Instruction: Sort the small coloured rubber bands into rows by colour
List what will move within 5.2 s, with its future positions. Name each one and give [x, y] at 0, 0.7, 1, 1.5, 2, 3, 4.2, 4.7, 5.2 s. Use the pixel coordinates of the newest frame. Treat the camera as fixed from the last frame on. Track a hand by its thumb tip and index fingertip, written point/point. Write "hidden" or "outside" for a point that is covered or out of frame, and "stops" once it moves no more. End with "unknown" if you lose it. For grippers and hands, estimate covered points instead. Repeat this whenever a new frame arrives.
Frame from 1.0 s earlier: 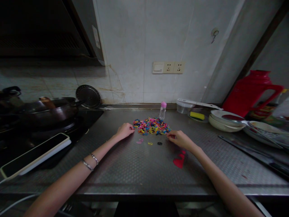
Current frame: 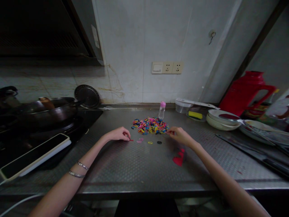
pink rubber band: [165, 133] [165, 131] [165, 131] [153, 134] [150, 142] stops
blue rubber band: hidden hidden hidden hidden hidden [147, 132] [167, 141] stops
left hand: [129, 140]/[130, 140] [130, 133]/[131, 133] [130, 133]/[131, 133] [131, 134]/[132, 134] [132, 135]/[134, 135] [147, 133]/[147, 135] [165, 142]/[166, 143] [157, 135]/[158, 136] [137, 127]/[138, 128]
right hand: [170, 134]/[166, 134] [169, 133]/[165, 131] [170, 133]/[165, 131] [156, 136]/[150, 135] [159, 139]/[152, 135] [171, 139]/[165, 137] [176, 135]/[171, 134] [177, 135]/[171, 131] [175, 132]/[170, 130]

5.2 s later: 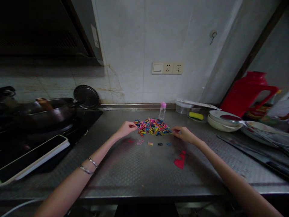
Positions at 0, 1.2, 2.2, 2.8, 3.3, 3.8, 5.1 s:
pink rubber band: [151, 143] [149, 142] [140, 142] stops
yellow rubber band: [172, 133] [152, 136] [151, 143] stops
red rubber band: hidden hidden hidden hidden [141, 132] [139, 130] [131, 139]
left hand: [137, 128]/[138, 129] [147, 143]/[149, 143] [139, 143]/[139, 143] [137, 134]/[140, 135] [140, 135]/[141, 136] [140, 132]/[140, 133] [130, 138]/[130, 139]
right hand: [176, 133]/[171, 131] [153, 143]/[149, 139] [153, 145]/[147, 138] [158, 136]/[153, 130] [162, 131]/[158, 129] stops

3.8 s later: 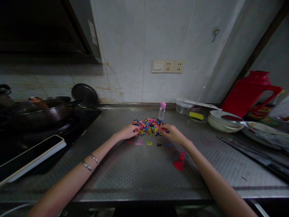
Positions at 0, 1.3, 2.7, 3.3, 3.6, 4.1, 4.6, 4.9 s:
red rubber band: [137, 131] [130, 139] [129, 141] [129, 141] hidden hidden hidden hidden
yellow rubber band: hidden [159, 130] [149, 134] [150, 140] [150, 140] [150, 140] [150, 140] hidden
yellow rubber band: hidden hidden hidden hidden hidden [157, 129] [153, 131] [149, 133]
left hand: [139, 133]/[139, 134] [128, 138]/[128, 140] [133, 133]/[134, 135] [140, 133]/[141, 133] [148, 134]/[148, 134] [148, 132]/[148, 133] [148, 137]/[149, 138] [148, 136]/[149, 137]
right hand: [162, 131]/[158, 129] [162, 132]/[158, 130] [153, 136]/[147, 136] [159, 130]/[155, 128] [160, 130]/[156, 129] [160, 131]/[156, 130] [157, 134]/[151, 133] [153, 140]/[147, 132]

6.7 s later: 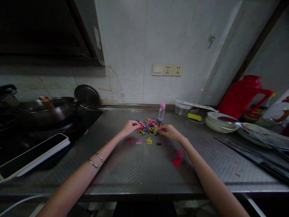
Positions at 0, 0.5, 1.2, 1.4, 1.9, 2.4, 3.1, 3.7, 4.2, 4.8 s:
black rubber band: hidden hidden hidden hidden [138, 125] [145, 127] [158, 134] [157, 139] [159, 142] [158, 143]
left hand: [141, 125]/[141, 127] [140, 126]/[141, 127] [139, 126]/[140, 128] [139, 126]/[140, 128] [139, 126]/[140, 128] [146, 128]/[146, 130] [157, 134]/[157, 135] [155, 138]/[155, 139] [157, 141]/[158, 142] [142, 130]/[142, 132]
right hand: [162, 132]/[159, 132] [162, 133]/[157, 130] [162, 134]/[157, 129] [162, 134]/[157, 130] [162, 132]/[156, 129] [163, 141]/[155, 138] [177, 143]/[170, 141] [176, 141]/[170, 139] [164, 137]/[158, 135] [161, 136]/[159, 135]

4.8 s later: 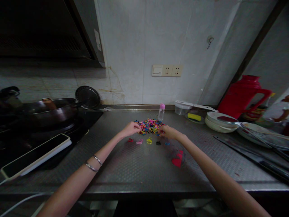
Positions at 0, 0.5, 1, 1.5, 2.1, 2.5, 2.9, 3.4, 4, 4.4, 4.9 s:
blue rubber band: hidden hidden hidden hidden hidden hidden [164, 132] [167, 137] [168, 142] stops
left hand: [142, 130]/[142, 132] [135, 128]/[135, 130] [134, 126]/[134, 127] [133, 126]/[134, 127] [133, 127]/[134, 128] [133, 126]/[134, 128] [134, 127]/[135, 128] [143, 130]/[143, 131] [137, 129]/[138, 130] stops
right hand: [161, 136]/[159, 135] [161, 133]/[160, 136] [169, 136]/[167, 137] [164, 132]/[162, 132] [165, 134]/[163, 134] [165, 133]/[164, 134] [165, 133]/[164, 134] [169, 138]/[168, 139] [172, 141]/[169, 141] [172, 141]/[168, 141] [172, 141]/[166, 141]

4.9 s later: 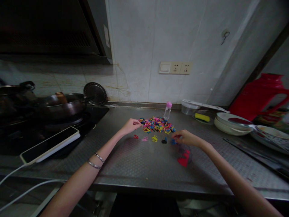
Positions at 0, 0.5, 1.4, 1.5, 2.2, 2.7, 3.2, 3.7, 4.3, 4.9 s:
yellow rubber band: hidden hidden [148, 129] [148, 128] [144, 127] [154, 136] [155, 138] hidden hidden hidden
yellow rubber band: hidden hidden hidden hidden hidden hidden [152, 127] [151, 128] [154, 135] [155, 137]
left hand: [141, 125]/[142, 127] [140, 128]/[141, 129] [146, 129]/[148, 130] [147, 129]/[148, 129] [144, 127]/[145, 128] [152, 135]/[153, 136] [153, 130]/[151, 128] [150, 128]/[149, 130] [154, 132]/[154, 133] [149, 127]/[151, 126]
right hand: [178, 140]/[172, 140] [171, 133]/[166, 133] [152, 129]/[149, 129] [152, 128]/[149, 129] [154, 127]/[153, 128] [156, 125]/[154, 126] [154, 127]/[153, 128] [155, 128]/[153, 129] [161, 127]/[159, 130] [163, 132]/[162, 132]

